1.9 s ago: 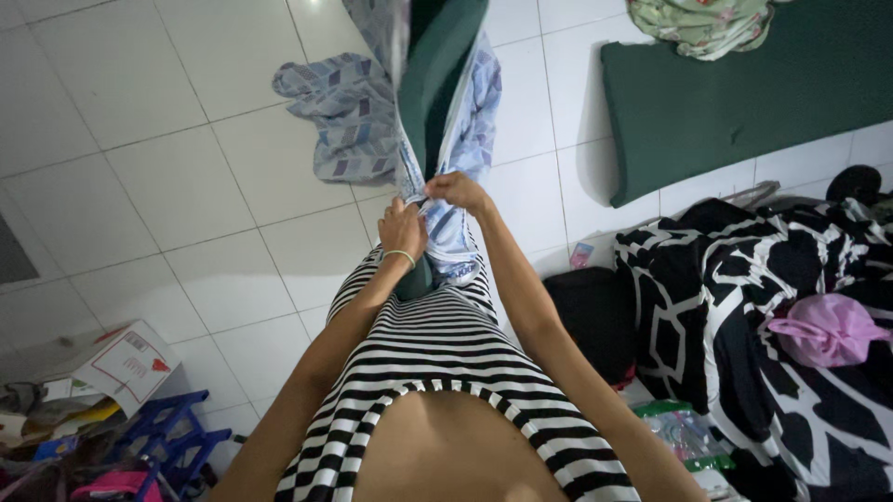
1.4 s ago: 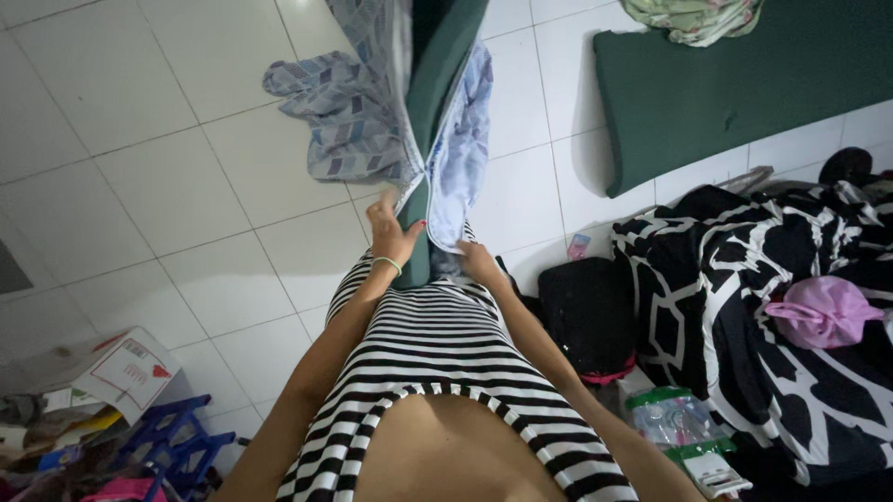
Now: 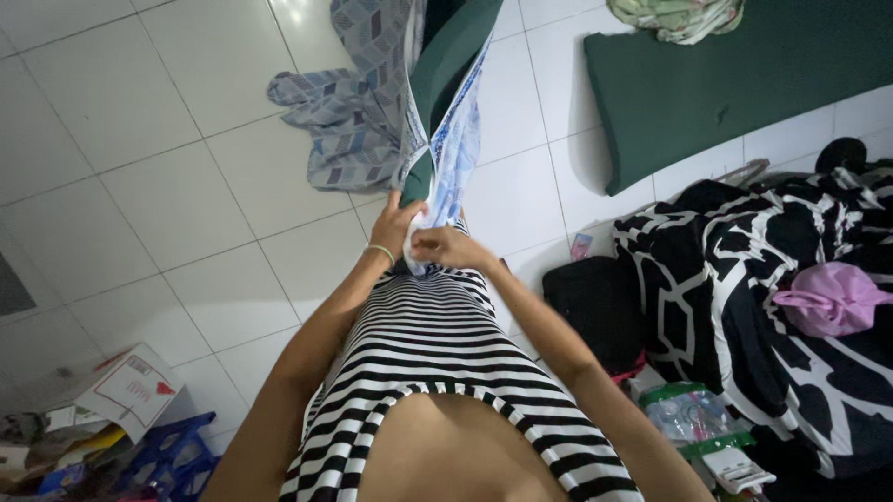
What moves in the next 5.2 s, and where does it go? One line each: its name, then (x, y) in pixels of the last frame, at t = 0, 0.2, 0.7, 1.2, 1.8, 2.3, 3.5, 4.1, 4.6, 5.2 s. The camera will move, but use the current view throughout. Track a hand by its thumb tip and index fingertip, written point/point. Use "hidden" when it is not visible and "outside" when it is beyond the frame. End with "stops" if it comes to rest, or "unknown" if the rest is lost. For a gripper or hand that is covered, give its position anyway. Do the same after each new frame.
blue patterned zippered cover: (430, 146) (423, 150) (422, 151) (422, 156) (424, 152) (427, 150) (427, 156) (422, 166) (441, 140) (431, 141)
dark green folded foam pad: (444, 63) (437, 69) (440, 65) (424, 55) (435, 54) (413, 63) (422, 53) (416, 45) (451, 39) (423, 47)
left hand: (414, 220)/(423, 210) (418, 226)/(416, 223) (417, 228)/(419, 221) (429, 209)/(416, 181) (414, 172)/(402, 160) (419, 173)/(421, 175) (446, 194)/(435, 187) (462, 217)/(435, 200) (446, 202)/(437, 194) (431, 185)/(438, 183)
right hand: (420, 254)/(425, 252) (438, 158)/(430, 147) (440, 151)/(439, 146) (437, 158)/(436, 159) (449, 207)/(450, 201) (426, 226)/(437, 221) (443, 167)/(440, 166) (448, 194)/(448, 190) (467, 186)/(491, 162) (455, 215)/(461, 211)

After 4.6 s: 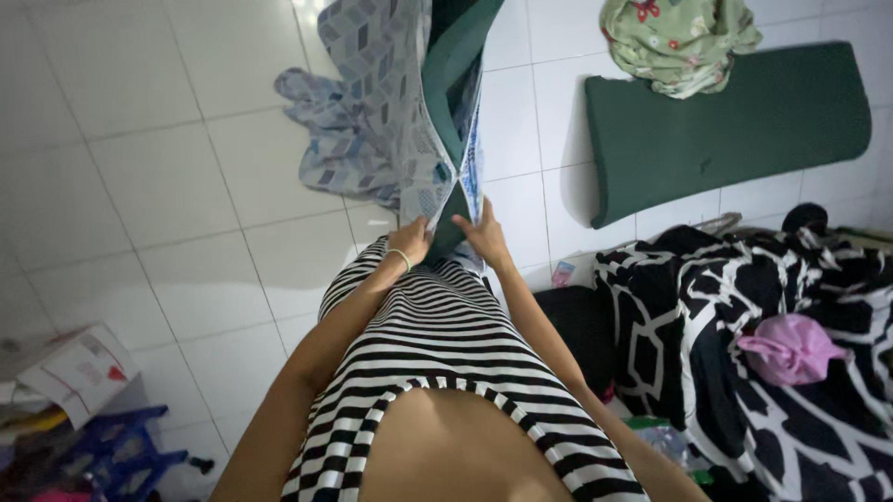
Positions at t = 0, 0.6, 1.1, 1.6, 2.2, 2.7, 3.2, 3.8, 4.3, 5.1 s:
blue patterned zippered cover: (433, 167) (423, 168) (418, 125) (426, 125) (392, 152) (390, 164) (385, 172) (381, 166) (375, 171) (380, 162)
dark green folded foam pad: (452, 72) (423, 78) (440, 78) (462, 59) (407, 67) (408, 76) (399, 77) (389, 67) (384, 66) (386, 85)
left hand: (432, 229)/(424, 220) (418, 211)/(426, 209) (415, 159)/(420, 159) (433, 186)/(451, 154) (428, 207)/(409, 188) (420, 223)/(418, 218) (425, 245)/(425, 238) (426, 245)/(427, 231) (421, 266)/(412, 254) (381, 139)/(382, 142)
right hand: (455, 216)/(480, 195) (439, 245)/(446, 241) (475, 219)/(474, 217) (498, 173)/(500, 183) (418, 259)/(427, 252) (419, 160)/(423, 153) (413, 177)/(422, 172) (422, 175)/(423, 173) (413, 200)/(412, 204) (403, 163)/(400, 162)

